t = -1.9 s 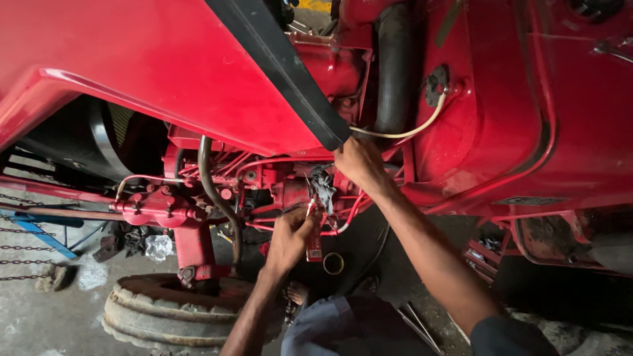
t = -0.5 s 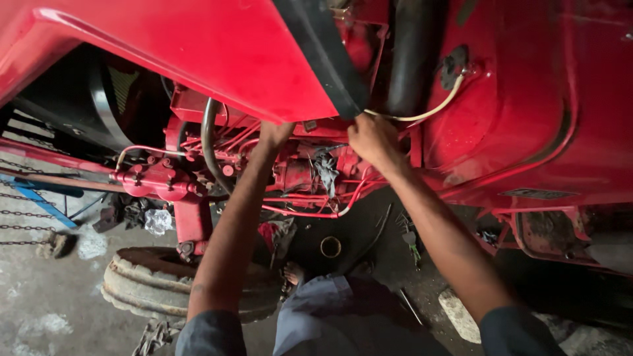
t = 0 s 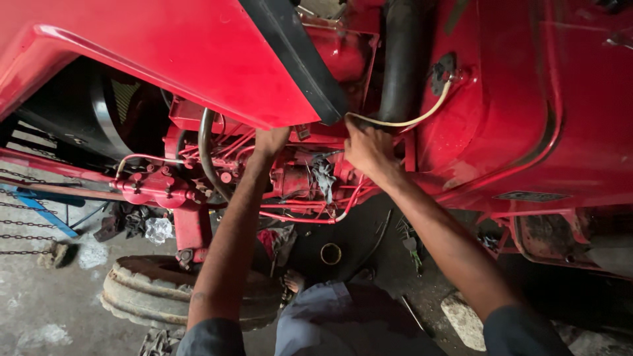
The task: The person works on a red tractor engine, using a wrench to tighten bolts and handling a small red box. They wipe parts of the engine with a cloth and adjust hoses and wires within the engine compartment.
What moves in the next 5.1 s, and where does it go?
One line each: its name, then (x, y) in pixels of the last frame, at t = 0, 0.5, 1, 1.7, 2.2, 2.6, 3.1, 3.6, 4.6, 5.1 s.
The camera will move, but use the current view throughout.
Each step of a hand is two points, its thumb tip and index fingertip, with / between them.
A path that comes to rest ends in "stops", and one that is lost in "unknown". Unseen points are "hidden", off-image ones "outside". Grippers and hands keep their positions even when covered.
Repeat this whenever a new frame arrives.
small red sealant tube: hidden hidden hidden (318, 161) (363, 237) (364, 244) (331, 229) (313, 224) (308, 219) (305, 223)
left hand: (290, 111)/(291, 107) (287, 107)/(293, 99) (291, 109)/(293, 102) (315, 152)/(321, 164) (363, 215)/(365, 222) (364, 225)/(367, 225) (329, 212)/(336, 223) (308, 205)/(318, 211) (303, 206)/(313, 209) (296, 208)/(305, 202)
right hand: (348, 140)/(350, 115) (335, 103)/(336, 120) (345, 130)/(343, 114) (358, 162)/(352, 144) (384, 208)/(367, 195) (388, 215)/(369, 204) (360, 165)/(346, 152) (364, 142)/(339, 123) (349, 130)/(339, 123) (357, 120)/(361, 127)

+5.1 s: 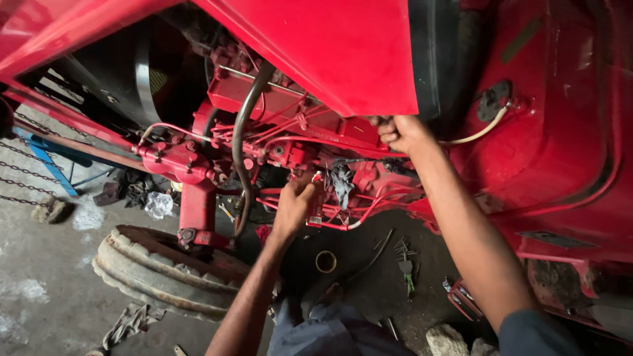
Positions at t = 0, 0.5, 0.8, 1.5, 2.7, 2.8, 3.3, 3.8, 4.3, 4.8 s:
small red sealant tube: (318, 200) (320, 199) (321, 198) (338, 193) (324, 198) (320, 201) (314, 200) (312, 198) (312, 198) (335, 193)
left hand: (311, 184)/(320, 180) (316, 184)/(326, 189) (317, 183)/(327, 187) (335, 177)/(336, 181) (320, 180)/(323, 174) (317, 181)/(318, 175) (311, 181)/(311, 169) (310, 180)/(309, 168) (310, 181)/(310, 173) (332, 173)/(334, 173)
right hand: (382, 108)/(385, 115) (373, 126)/(372, 139) (363, 140)/(358, 122) (362, 175)/(348, 159) (356, 138)/(355, 133) (355, 126)/(354, 124) (367, 115)/(364, 122) (369, 113)/(365, 116) (368, 126)/(363, 130) (363, 183)/(353, 163)

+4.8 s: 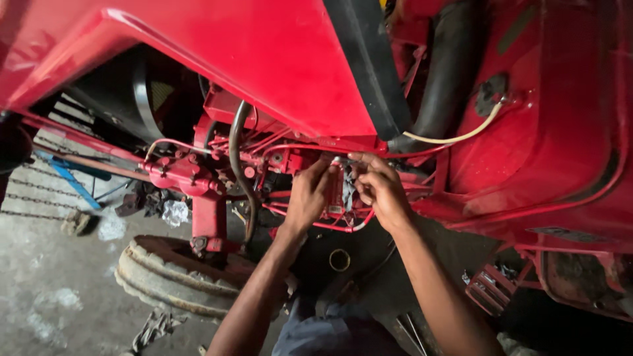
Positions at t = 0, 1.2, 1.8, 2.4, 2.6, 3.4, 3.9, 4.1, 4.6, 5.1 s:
small red sealant tube: (335, 188) (339, 192) (337, 188) (335, 186) (335, 187) (333, 184) (334, 183) (337, 186) (352, 208) (350, 207)
left hand: (332, 168)/(334, 167) (339, 169)/(340, 169) (335, 166)/(334, 165) (331, 165)/(335, 168) (331, 166)/(333, 168) (329, 163)/(331, 163) (329, 163)/(331, 164) (331, 166)/(336, 165) (346, 190)/(350, 198) (351, 188)/(352, 197)
right hand: (363, 177)/(352, 157) (380, 153)/(373, 145) (368, 135)/(367, 139) (375, 123)/(371, 116) (373, 137)/(372, 129) (371, 140)/(372, 134) (373, 143)/(376, 141) (379, 145)/(385, 148) (402, 184)/(395, 161) (391, 133)/(379, 124)

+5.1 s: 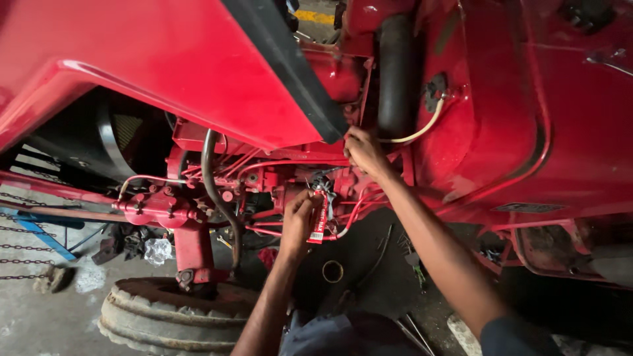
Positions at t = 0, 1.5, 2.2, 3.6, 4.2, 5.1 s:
small red sealant tube: (318, 218) (292, 212) (310, 206) (388, 221) (358, 209) (349, 192)
left hand: (316, 199)/(318, 207) (287, 197)/(290, 204) (304, 190)/(308, 194) (393, 199)/(381, 214) (360, 189)/(362, 196) (357, 173)/(350, 185)
right hand: (350, 142)/(338, 136) (348, 135)/(347, 130) (350, 164)/(350, 154) (416, 205)/(400, 181) (391, 196)/(374, 169) (440, 112)/(411, 97)

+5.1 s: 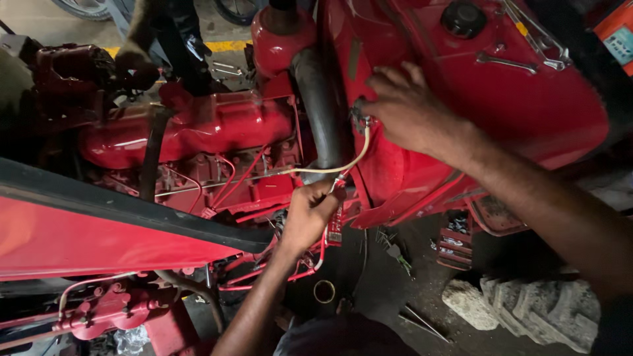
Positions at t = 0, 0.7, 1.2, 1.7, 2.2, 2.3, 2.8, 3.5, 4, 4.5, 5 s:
small red sealant tube: (335, 216) (334, 216) (334, 215) (332, 215) (333, 214) (332, 214) (328, 217) (339, 203) (344, 209) (338, 216) (326, 213)
left hand: (337, 195)/(334, 208) (333, 193)/(332, 205) (334, 194)/(337, 203) (333, 193)/(334, 205) (334, 193)/(334, 206) (333, 192)/(334, 204) (331, 193)/(327, 207) (335, 196)/(330, 206) (348, 213)/(350, 214) (343, 216)/(348, 212) (325, 211)/(333, 206)
right hand: (392, 119)/(362, 111) (401, 113)/(375, 109) (394, 108)/(361, 106) (394, 113)/(371, 119) (381, 107)/(367, 114) (388, 109)/(371, 115) (372, 110)/(364, 115) (346, 216)/(353, 186) (355, 230)/(357, 189) (354, 243)/(360, 201) (344, 244)/(352, 210)

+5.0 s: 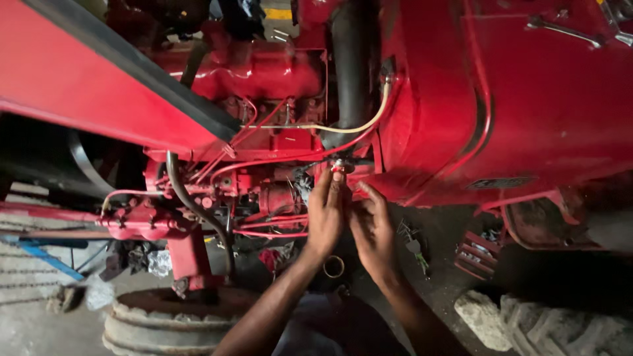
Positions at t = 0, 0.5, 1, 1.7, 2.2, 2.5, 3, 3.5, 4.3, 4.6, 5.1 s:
small red sealant tube: (339, 178) (347, 183) (344, 188) (334, 213) (331, 205) (325, 201) (316, 191) (314, 186) (311, 186) (309, 186) (305, 186)
left hand: (338, 175)/(348, 174) (345, 178)/(351, 173) (338, 175)/(341, 169) (337, 190)/(334, 187) (333, 179)/(331, 179) (331, 180)/(328, 176) (323, 164)/(321, 163) (321, 159)/(319, 162) (310, 171)/(310, 170) (312, 161)/(307, 162) (314, 161)/(306, 165)
right hand: (351, 212)/(366, 180) (357, 186)/(359, 178) (354, 188)/(359, 177) (351, 191)/(351, 181) (355, 185)/(349, 177) (361, 190)/(350, 174) (357, 148)/(383, 119) (368, 142)/(392, 104) (367, 147)/(403, 105) (363, 143)/(395, 98) (358, 139)/(376, 95)

